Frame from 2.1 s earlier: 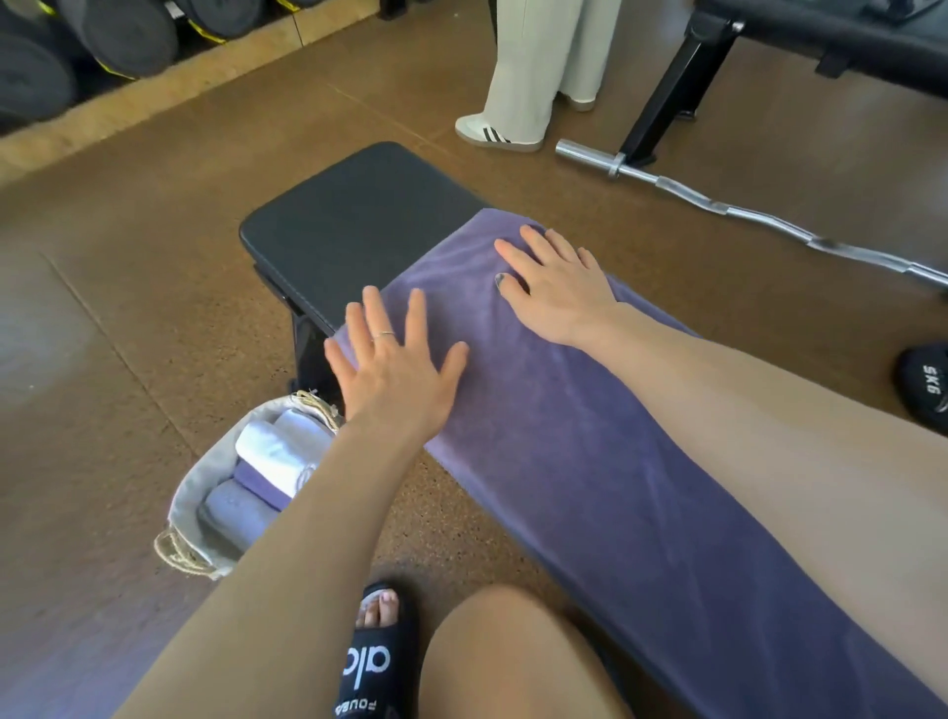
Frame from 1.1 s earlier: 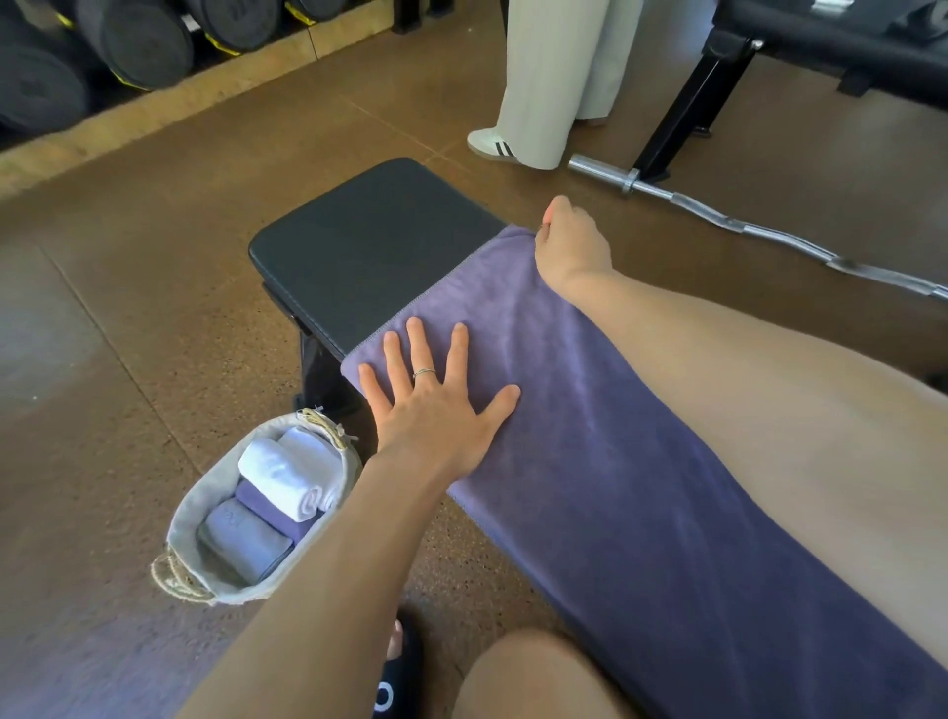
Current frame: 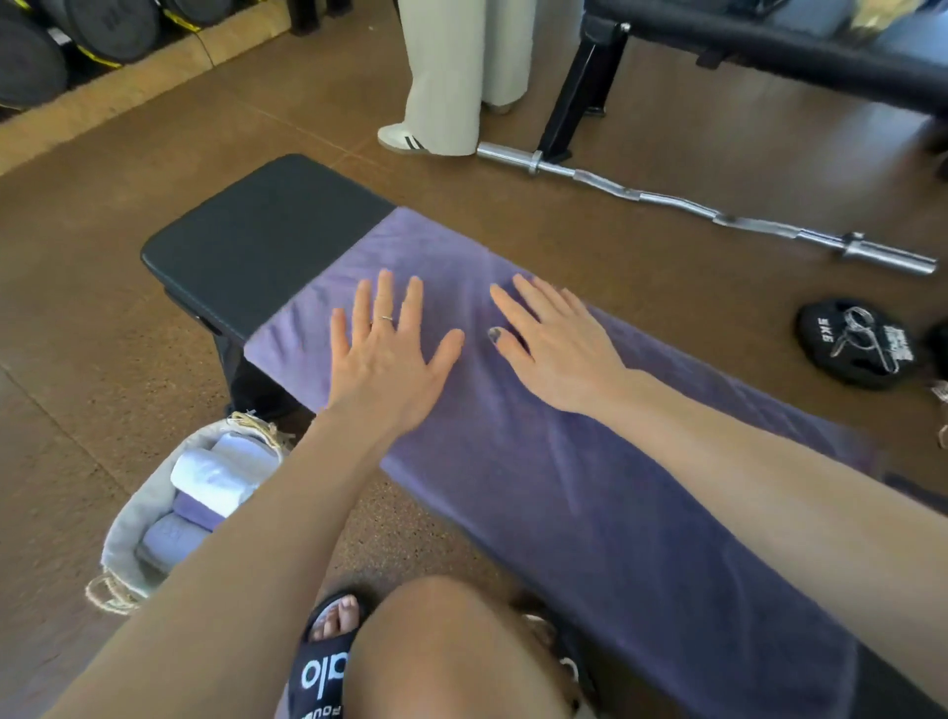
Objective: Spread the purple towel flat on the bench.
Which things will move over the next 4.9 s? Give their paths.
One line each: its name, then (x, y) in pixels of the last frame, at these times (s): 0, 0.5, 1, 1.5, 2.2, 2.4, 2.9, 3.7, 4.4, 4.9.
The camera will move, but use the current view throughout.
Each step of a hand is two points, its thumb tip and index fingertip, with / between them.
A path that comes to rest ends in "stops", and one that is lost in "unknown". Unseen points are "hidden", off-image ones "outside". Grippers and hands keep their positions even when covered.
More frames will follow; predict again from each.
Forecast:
purple towel: (541, 437) (563, 438) (591, 455) (585, 452) (582, 450) (584, 452) (560, 440) (549, 447) (540, 443) (529, 440)
left hand: (451, 335)/(409, 282) (541, 425)/(511, 363) (646, 493)/(625, 420) (808, 618)/(764, 493) (686, 519)/(634, 426) (648, 452)/(611, 370) (490, 319)/(476, 283) (501, 262)/(503, 259) (446, 227)/(431, 235) (435, 230)/(419, 221)
right hand: (501, 331)/(502, 291) (626, 422)/(618, 374) (769, 502)/(754, 441) (843, 480)/(837, 449) (777, 418)/(780, 409) (729, 435)/(732, 384) (654, 400)/(652, 361) (541, 334)/(541, 304) (542, 340)/(543, 305) (543, 341)/(543, 306)

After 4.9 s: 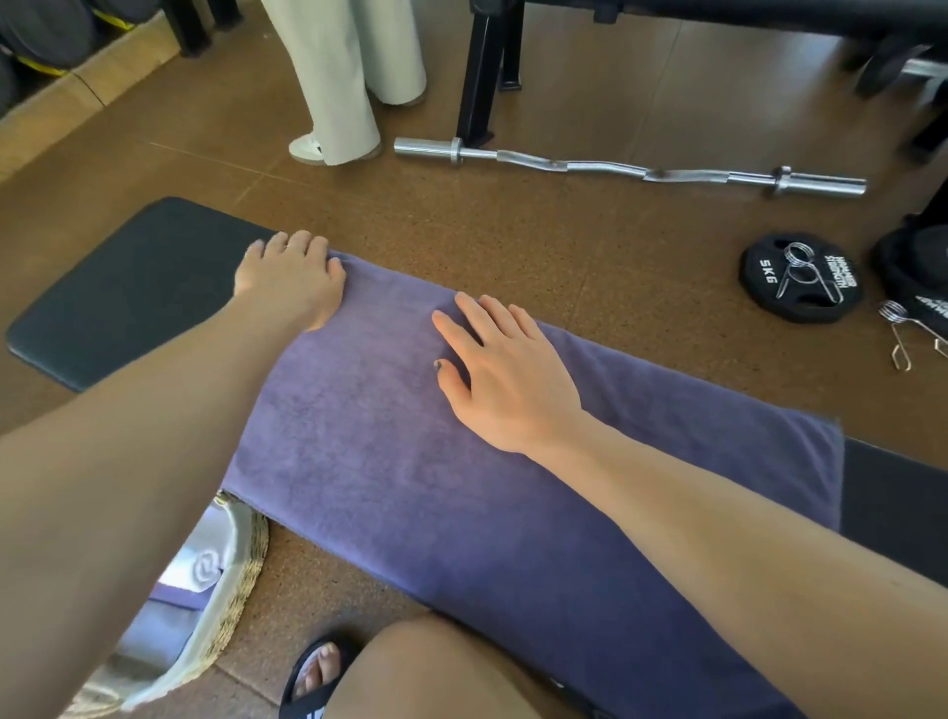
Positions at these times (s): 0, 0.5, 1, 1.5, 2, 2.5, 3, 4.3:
purple towel: (467, 460) (480, 448) (483, 456) (513, 487) (472, 509) (386, 437) (351, 389) (340, 381)
left hand: (328, 255)/(314, 246) (362, 306)/(343, 265) (677, 513)/(624, 432) outside/(788, 687) outside (190, 468)/(146, 487) (131, 424)/(129, 424) (262, 464)/(265, 469)
right hand: (452, 359)/(452, 319) (533, 354)/(532, 315) (809, 410)/(809, 422) (864, 408)/(852, 364) (740, 320)/(743, 283) (484, 218)/(471, 204) (313, 228)/(293, 217) (380, 258)/(415, 285)

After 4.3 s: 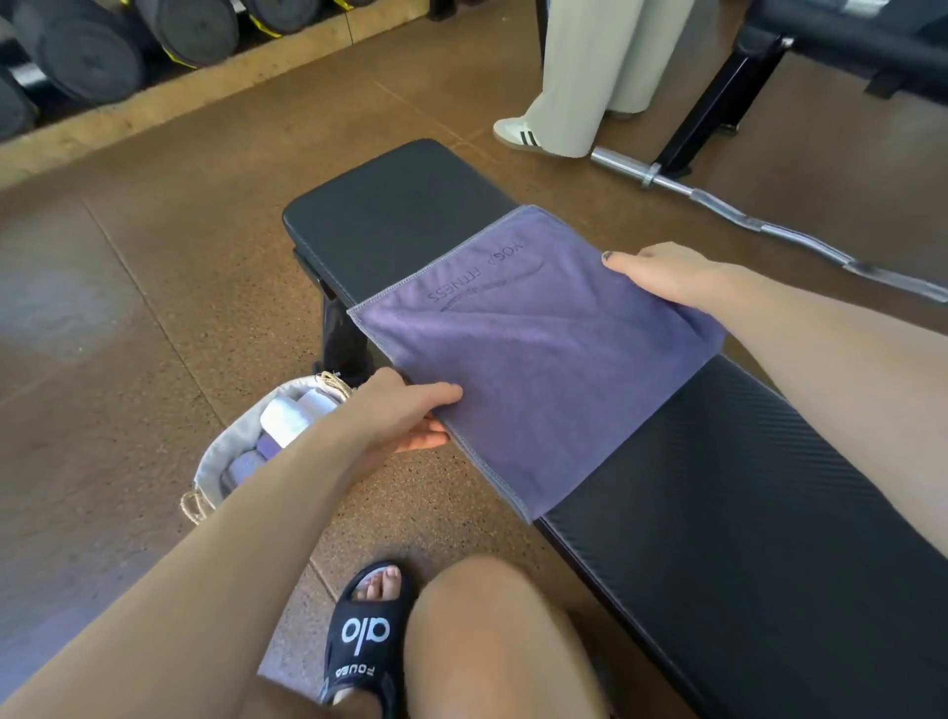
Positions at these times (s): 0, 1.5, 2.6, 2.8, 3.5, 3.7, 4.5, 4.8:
purple towel: (533, 348) (616, 448) (623, 442) (616, 447) (622, 451) (622, 447) (615, 452) (612, 448)
left hand: (458, 391)/(449, 397) (470, 368)/(455, 350) (447, 368)/(444, 369) (445, 369)/(442, 370) (501, 343)/(498, 323) (560, 307)/(548, 290) (565, 279)/(556, 289) (565, 278)/(557, 281)
right hand: (608, 255)/(621, 290) (648, 283)/(651, 263) (621, 268)/(613, 269) (613, 270)/(608, 271) (609, 269)/(610, 266) (613, 259)/(614, 258) (608, 253)/(619, 272) (616, 262)/(617, 270)

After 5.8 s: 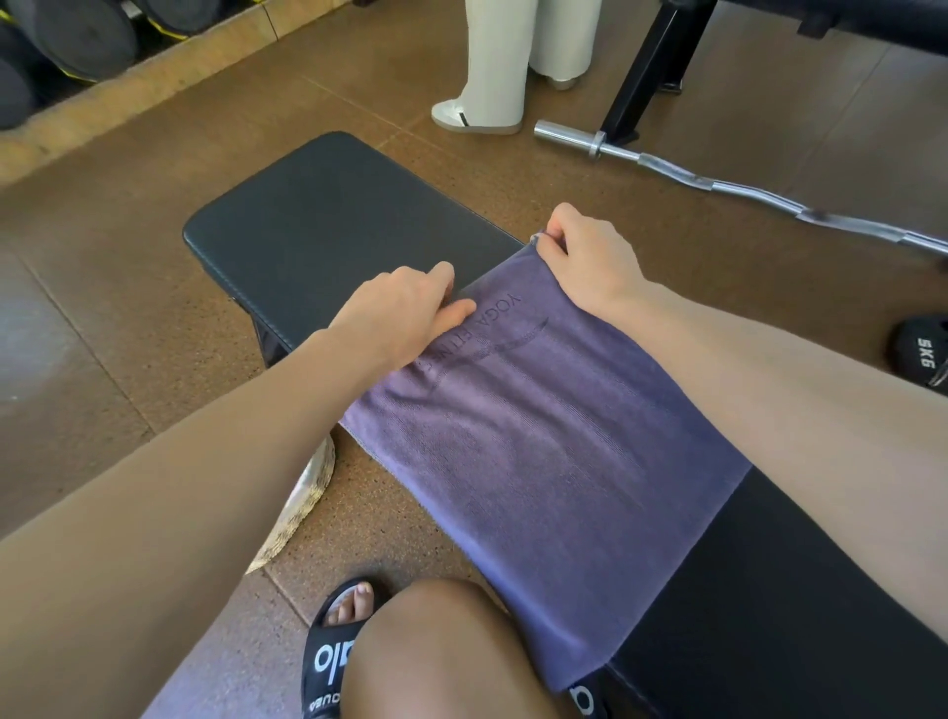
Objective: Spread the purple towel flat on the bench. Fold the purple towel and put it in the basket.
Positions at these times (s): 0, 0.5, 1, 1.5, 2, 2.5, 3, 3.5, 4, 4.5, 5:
purple towel: (548, 445) (548, 440) (546, 438) (546, 436) (540, 435) (546, 436) (544, 434) (533, 434) (539, 434) (561, 428) (584, 447)
left hand: (467, 297)/(434, 298) (417, 325)/(384, 330) (342, 384)/(329, 395) (342, 390)/(339, 392) (380, 409)/(379, 426) (408, 471)/(399, 467) (534, 492)/(530, 400) (534, 459)/(502, 350) (539, 457)/(507, 353) (525, 333)/(552, 256) (642, 308)/(643, 296)
right hand: (541, 231)/(550, 240) (543, 231)/(552, 235) (545, 229)/(550, 236) (544, 229)/(549, 232) (535, 341)/(533, 308) (663, 438)/(683, 372) (704, 437)/(731, 380) (567, 317)/(553, 279) (592, 278)/(605, 282) (714, 370)/(712, 348) (751, 351)/(722, 326)

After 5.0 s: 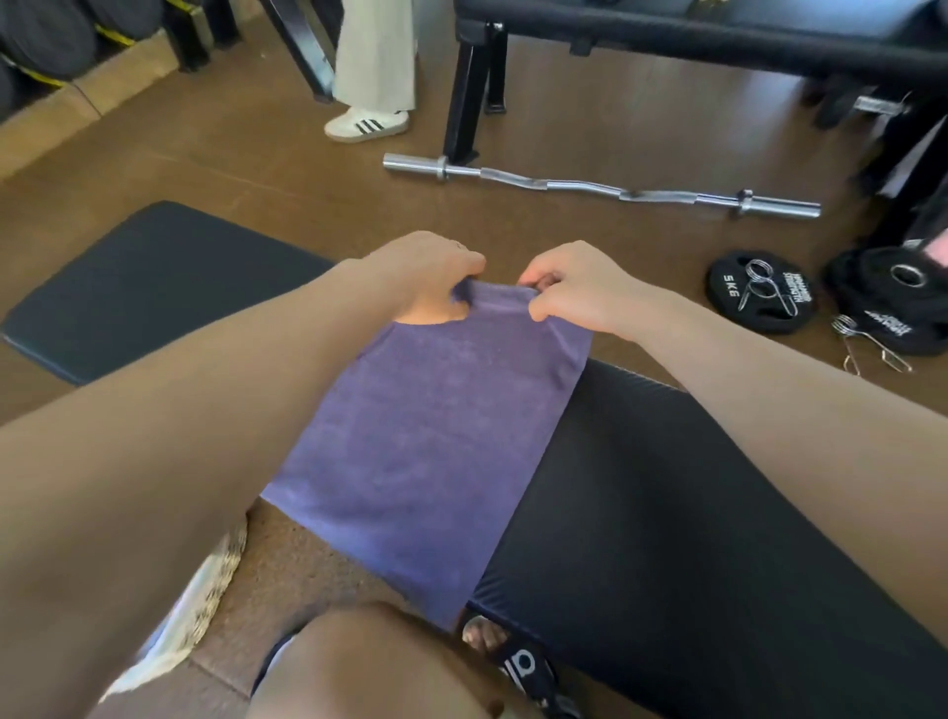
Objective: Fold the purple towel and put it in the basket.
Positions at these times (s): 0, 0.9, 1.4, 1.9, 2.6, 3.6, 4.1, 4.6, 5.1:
purple towel: (437, 430) (360, 461) (360, 455) (357, 458) (342, 472) (370, 464) (372, 462) (370, 464) (362, 468)
left hand: (456, 301)/(449, 291) (200, 378)/(240, 347) (188, 415)/(214, 394) (210, 412)/(203, 397) (189, 399)/(180, 396) (213, 454)/(207, 452) (219, 458)/(227, 455) (217, 463)/(218, 465) (461, 531)/(447, 520)
right hand: (540, 315)/(518, 301) (486, 463)/(458, 446) (430, 577)/(417, 529) (447, 551)/(437, 537) (489, 505)/(468, 503) (486, 587)/(480, 577) (491, 590)/(483, 574) (487, 590)/(483, 570) (536, 486)/(555, 455)

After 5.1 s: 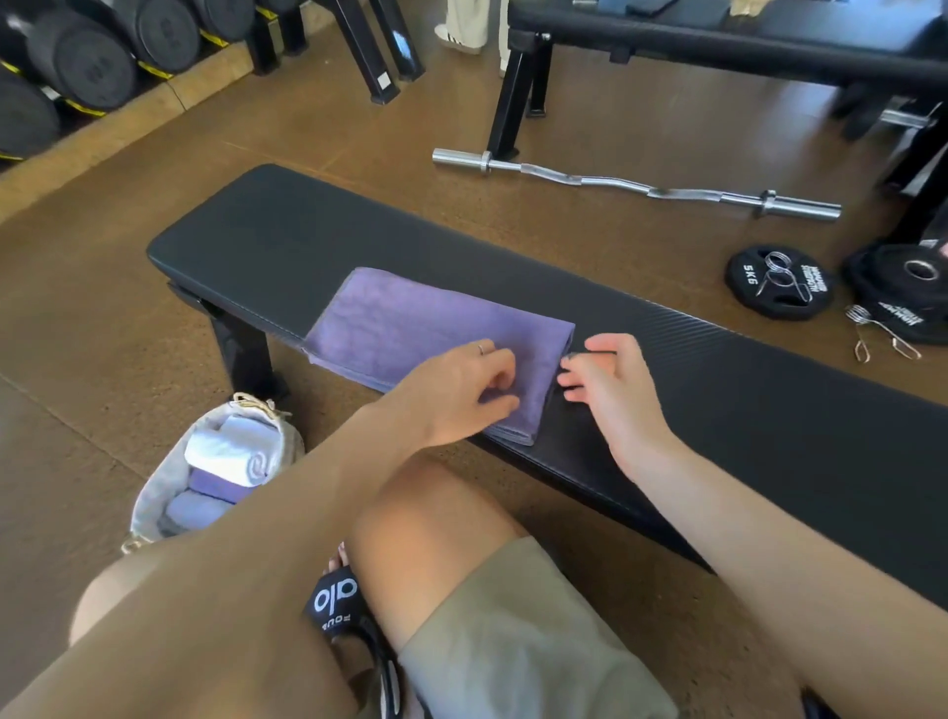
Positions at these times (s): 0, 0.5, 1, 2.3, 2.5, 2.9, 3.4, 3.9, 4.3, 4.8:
purple towel: (437, 344) (439, 344) (437, 341) (437, 353) (432, 346) (437, 348) (458, 341) (477, 347) (468, 344) (463, 340)
left hand: (510, 398)/(499, 389) (510, 422)/(494, 400) (520, 426)/(495, 388) (392, 305)/(362, 266) (545, 379)/(512, 368) (562, 447)/(524, 407) (557, 424)/(529, 397) (531, 448)/(524, 445) (513, 402)/(487, 431) (461, 372)/(467, 417)
right hand: (570, 363)/(586, 344) (581, 338)/(592, 316) (507, 355)/(499, 327) (511, 367)/(508, 326) (551, 342)/(539, 307) (560, 341)/(558, 325) (580, 344)/(565, 328) (597, 338)/(574, 333) (601, 341)/(565, 336) (537, 316)/(563, 321)

